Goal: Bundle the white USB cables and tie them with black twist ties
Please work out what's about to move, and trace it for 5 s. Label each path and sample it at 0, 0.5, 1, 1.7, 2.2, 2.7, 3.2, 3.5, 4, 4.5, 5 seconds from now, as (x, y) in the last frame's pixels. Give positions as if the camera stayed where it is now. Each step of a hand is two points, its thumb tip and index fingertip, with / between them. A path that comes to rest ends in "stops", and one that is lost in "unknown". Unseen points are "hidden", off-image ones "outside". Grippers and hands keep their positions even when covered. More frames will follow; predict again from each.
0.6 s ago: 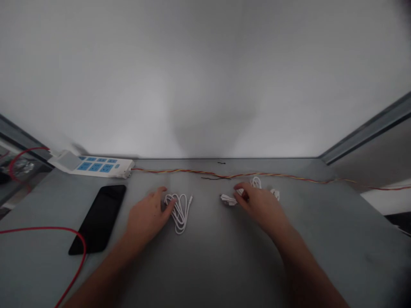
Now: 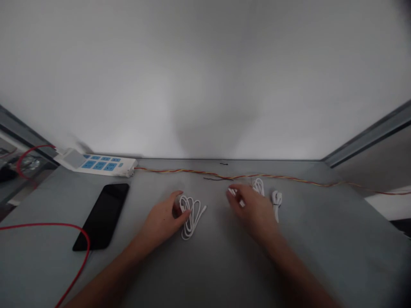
white USB cable: (191, 216) (192, 214) (191, 211) (192, 212) (202, 211) (201, 205) (206, 198) (207, 203) (208, 201) (207, 197) (205, 199)
tied white USB cable bundle: (234, 193) (243, 200) stops
left hand: (188, 208)/(183, 193) (188, 207)/(186, 201) (187, 208)/(187, 200) (186, 209)/(188, 204) (182, 203)/(182, 192) (166, 186)/(166, 179) (174, 194)/(176, 191) (175, 192)/(176, 189) (186, 212)/(179, 187) (176, 197)/(175, 197) (176, 192)/(176, 195)
right hand: (227, 194)/(227, 189) (209, 217)/(206, 216) (204, 213)/(204, 211) (205, 209)/(203, 212) (218, 192)/(213, 199) (248, 177)/(244, 176) (270, 171)/(264, 169) (265, 172)/(259, 172) (256, 174)/(251, 177) (255, 174)/(251, 178) (255, 176)/(245, 176)

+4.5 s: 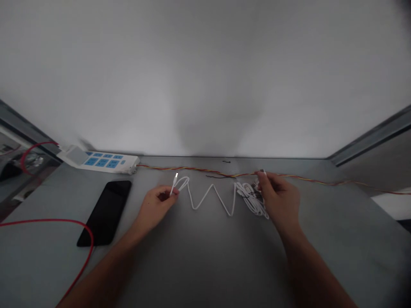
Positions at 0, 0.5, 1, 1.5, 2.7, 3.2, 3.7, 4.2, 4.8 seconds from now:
white USB cable: (210, 194) (208, 197) (192, 196) (197, 200) (204, 188) stops
left hand: (178, 194)/(177, 194) (178, 189)/(178, 192) (181, 197)/(172, 201) (188, 203)/(177, 206) (185, 200)/(192, 195) (187, 205)/(191, 201) (188, 208)/(193, 205) stops
right hand: (259, 172)/(254, 176) (259, 174)/(248, 173) (208, 214)/(202, 215) (199, 219)/(197, 219) (224, 198)/(217, 195) (219, 204)/(213, 204) (218, 206)/(213, 206) (217, 208)/(213, 208) (215, 208)/(212, 208)

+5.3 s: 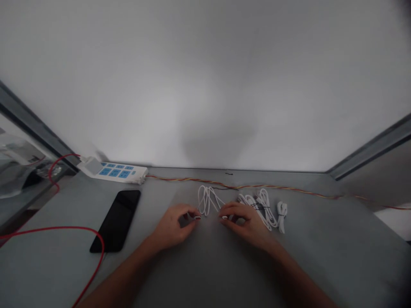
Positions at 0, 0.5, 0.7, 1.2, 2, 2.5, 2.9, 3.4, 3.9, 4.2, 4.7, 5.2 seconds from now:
white USB cable: (209, 200) (209, 201) (209, 201) (209, 202) (208, 203) (210, 202) (209, 202) (207, 212) (208, 213) (207, 211) stops
left hand: (195, 221)/(200, 217) (196, 223)/(200, 219) (196, 221)/(201, 218) (198, 222)/(202, 219) (197, 218)/(201, 215) (197, 219)/(201, 217) (197, 215)/(200, 212) (195, 213)/(187, 214) (198, 226)/(190, 217) (196, 224)/(189, 216) (203, 218)/(191, 215) (208, 221)/(203, 206)
right hand: (222, 219)/(218, 220) (222, 218)/(218, 218) (222, 218)/(218, 218) (224, 215)/(220, 214) (224, 214)/(220, 212) (224, 213)/(218, 213) (227, 212)/(221, 213) (219, 220)/(226, 213) (221, 228)/(227, 223) (223, 222)/(229, 218) (222, 208)/(239, 209) (215, 214)/(232, 215)

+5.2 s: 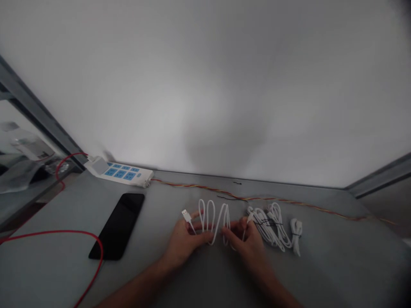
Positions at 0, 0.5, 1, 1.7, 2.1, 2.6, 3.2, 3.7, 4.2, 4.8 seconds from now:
left hand: (216, 234)/(210, 216) (215, 231)/(206, 220) (213, 231)/(212, 225) (217, 233)/(218, 226) (215, 230)/(213, 227) (214, 230)/(211, 227) (206, 226)/(204, 215) (205, 227)/(204, 217) (215, 242)/(217, 232) (212, 235)/(215, 230)
right hand: (224, 226)/(241, 229) (230, 222)/(248, 225) (225, 227)/(243, 228) (221, 229)/(240, 231) (227, 226)/(246, 228) (228, 224)/(248, 227) (228, 223)/(245, 225) (229, 223)/(246, 224) (223, 232)/(226, 211) (222, 230)/(216, 220)

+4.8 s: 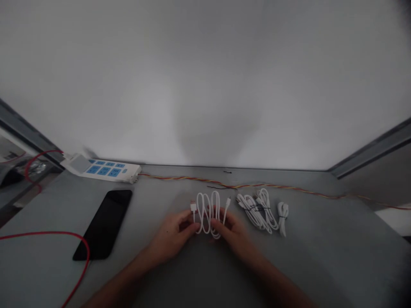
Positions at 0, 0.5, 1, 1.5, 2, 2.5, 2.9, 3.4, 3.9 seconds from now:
white USB cable: (209, 214) (208, 222) (211, 216) (195, 204) (196, 204) (208, 215) stops
black twist tie: (218, 187) (218, 187) (218, 187) (218, 187) (222, 205) (194, 212) (201, 222) (204, 225) (210, 223)
left hand: (201, 225)/(205, 220) (203, 224)/(210, 218) (206, 238)/(213, 216) (193, 211)/(196, 222) (193, 207)/(195, 222) (201, 215)/(207, 218) (201, 221)/(208, 212) (202, 229)/(209, 206) (201, 236)/(213, 212)
right hand: (210, 219)/(205, 210) (210, 218)/(200, 222) (205, 222)/(204, 226) (227, 204)/(225, 194) (232, 203)/(230, 200) (213, 217)/(211, 220) (203, 226)/(204, 239) (203, 227)/(200, 235) (210, 223)/(207, 227)

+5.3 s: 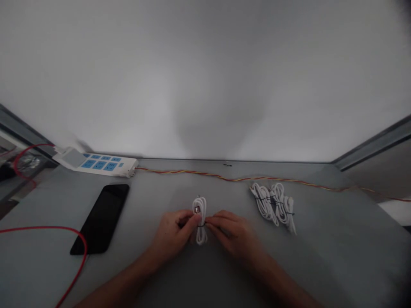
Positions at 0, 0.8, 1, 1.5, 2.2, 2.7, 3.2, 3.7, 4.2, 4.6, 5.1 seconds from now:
white USB cable: (200, 221) (226, 206) (221, 208) (200, 219) (197, 214) (193, 221) (174, 212) (170, 196) (158, 202) (149, 208) (149, 208)
tied white USB cable bundle: (261, 201) (261, 201) (261, 201) (261, 201) (261, 201) (261, 201) (261, 201) (261, 201) (260, 201) (237, 201) (202, 217)
black twist tie: (202, 225) (227, 205) (222, 207) (207, 221) (206, 214) (203, 217) (205, 210) (216, 185) stops
left hand: (199, 215)/(202, 225) (201, 217)/(204, 221) (200, 214)/(203, 211) (203, 221)/(206, 210) (203, 217)/(202, 208) (192, 220)/(201, 212) (187, 205)/(190, 207) (180, 200)/(177, 188) (159, 197)/(165, 181) (192, 209)/(195, 199) (202, 212)/(211, 213)
right hand: (208, 223)/(200, 223) (234, 198)/(231, 199) (225, 203)/(221, 207) (213, 219)/(211, 226) (212, 219)/(208, 223) (214, 215)/(213, 220) (219, 212)/(218, 217) (229, 190)/(226, 195) (263, 190)/(265, 194) (240, 198)/(237, 201) (206, 227)/(198, 223)

